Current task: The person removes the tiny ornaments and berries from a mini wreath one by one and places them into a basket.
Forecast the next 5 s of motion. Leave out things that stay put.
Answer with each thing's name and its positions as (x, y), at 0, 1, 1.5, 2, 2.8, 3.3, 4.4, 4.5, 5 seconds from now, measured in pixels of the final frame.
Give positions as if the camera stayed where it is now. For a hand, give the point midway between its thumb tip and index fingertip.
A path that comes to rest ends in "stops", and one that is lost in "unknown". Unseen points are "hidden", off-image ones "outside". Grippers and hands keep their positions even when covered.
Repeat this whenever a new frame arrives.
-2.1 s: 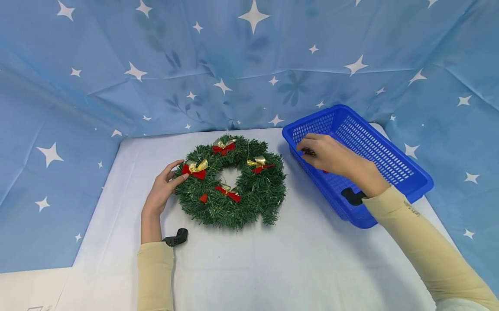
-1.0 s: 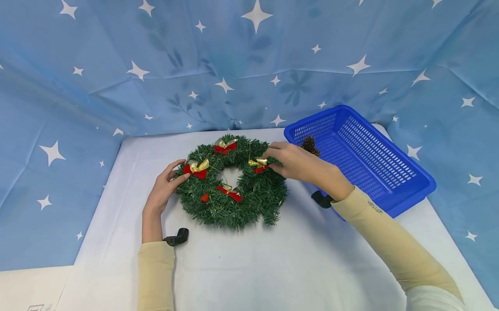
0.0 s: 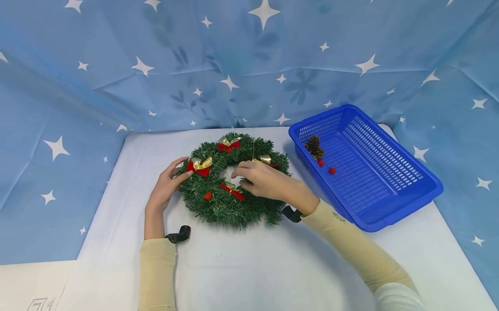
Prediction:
small red berry ornament: (207, 196) (207, 196) hidden hidden hidden (226, 188) (268, 166) (274, 164) (294, 157)
right hand: (240, 183) (212, 198) (208, 201) (209, 198) (214, 196) (228, 189) (271, 170) (275, 169) (295, 161)

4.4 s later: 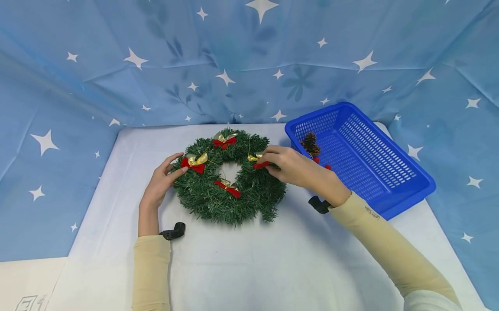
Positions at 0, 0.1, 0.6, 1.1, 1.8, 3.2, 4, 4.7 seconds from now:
small red berry ornament: (264, 163) (270, 162) (290, 154) (306, 151) (320, 153) (322, 161) (325, 172) (325, 172)
right hand: (267, 168) (271, 166) (291, 159) (307, 153) (323, 157) (321, 164) (318, 161) (311, 147)

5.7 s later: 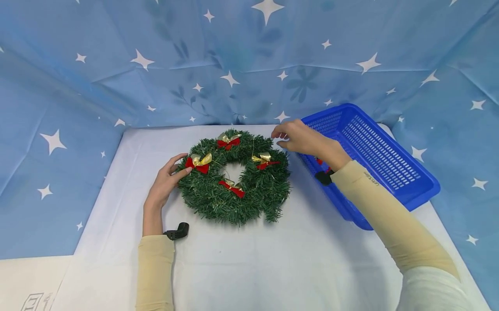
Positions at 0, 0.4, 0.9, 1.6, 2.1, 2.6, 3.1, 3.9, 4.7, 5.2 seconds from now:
right hand: (278, 142) (263, 138) (247, 141) (228, 144) (227, 147) (228, 147) (231, 148) (231, 148) (238, 148) (237, 152)

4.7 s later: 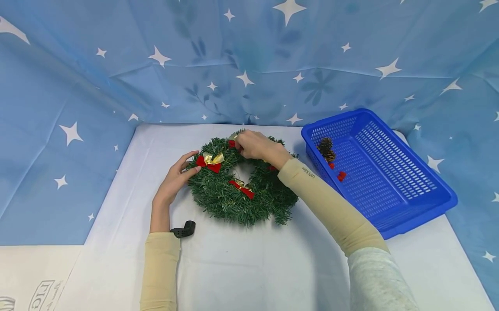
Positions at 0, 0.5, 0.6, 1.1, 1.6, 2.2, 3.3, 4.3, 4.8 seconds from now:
small red berry ornament: hidden hidden hidden (244, 146) (252, 145) (264, 146) (293, 143) (327, 147) (335, 158)
right hand: (250, 149) (249, 152) (250, 150) (245, 147) (253, 148) (263, 150) (292, 146) (327, 149) (336, 160)

